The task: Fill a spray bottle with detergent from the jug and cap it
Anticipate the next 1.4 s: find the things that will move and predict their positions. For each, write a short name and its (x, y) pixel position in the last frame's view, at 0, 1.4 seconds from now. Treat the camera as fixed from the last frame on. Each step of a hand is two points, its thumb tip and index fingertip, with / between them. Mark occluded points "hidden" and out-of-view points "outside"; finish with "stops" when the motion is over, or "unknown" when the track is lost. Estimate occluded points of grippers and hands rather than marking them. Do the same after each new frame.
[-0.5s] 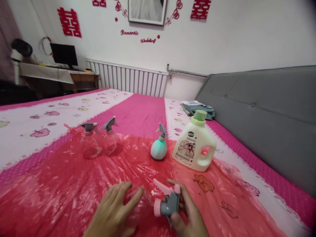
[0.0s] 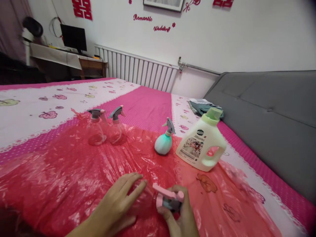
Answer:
grey and pink spray head with tube: (170, 201) (170, 189)
left hand: (124, 204)/(145, 184) (133, 203)/(144, 176)
right hand: (160, 201)/(167, 193) (178, 195)/(169, 188)

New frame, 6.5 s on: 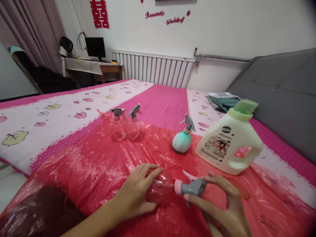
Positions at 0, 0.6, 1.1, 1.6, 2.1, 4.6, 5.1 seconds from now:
clear pink spray bottle body: (158, 188) (161, 188) (160, 190) (163, 192) (157, 184) (141, 166) (146, 160)
grey and pink spray head with tube: (193, 188) (193, 184) (195, 200) (197, 205) (226, 200) (188, 180) (188, 180)
pale green detergent jug: (229, 144) (229, 144) (229, 144) (229, 144) (229, 144) (232, 148) (242, 169)
translucent green jug cap: (245, 107) (245, 107) (245, 107) (245, 107) (245, 107) (256, 112) (238, 136)
left hand: (153, 197)/(164, 171) (153, 196)/(165, 171) (151, 197)/(165, 172) (150, 199)/(166, 176) (156, 195)/(160, 166) (140, 174)/(138, 142) (129, 153)/(124, 132)
right hand: (200, 201)/(187, 196) (194, 190)/(206, 170) (193, 201)/(190, 189) (188, 197)/(187, 195) (209, 193)/(210, 186) (251, 146)/(250, 147) unknown

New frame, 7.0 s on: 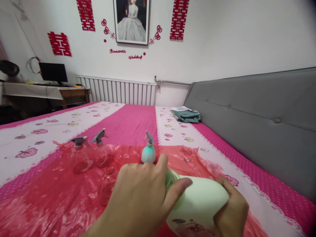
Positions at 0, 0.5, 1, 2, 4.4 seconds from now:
clear pink spray bottle body: (108, 188) (108, 188) (108, 188) (108, 188) (119, 195)
pale green detergent jug: (198, 205) (199, 207) (199, 208) (208, 205) hidden
translucent green jug cap: (169, 178) (167, 174) (167, 181) (177, 174) hidden
left hand: (179, 174)/(164, 169) (191, 182)/(165, 173) (177, 193)/(184, 171) (178, 176)/(177, 169) (118, 205)/(113, 177)

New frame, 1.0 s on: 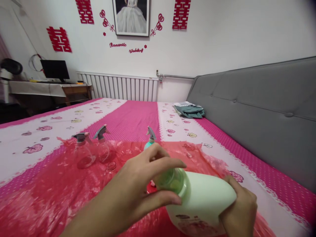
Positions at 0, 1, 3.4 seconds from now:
clear pink spray bottle body: (110, 174) (110, 174) (121, 189)
pale green detergent jug: (201, 203) (210, 200) hidden
translucent green jug cap: (168, 178) (179, 169) hidden
left hand: (180, 191)/(187, 168) (180, 171)/(179, 164) (121, 198)/(115, 171)
right hand: (215, 193)/(218, 193) (227, 185)/(228, 189) unknown

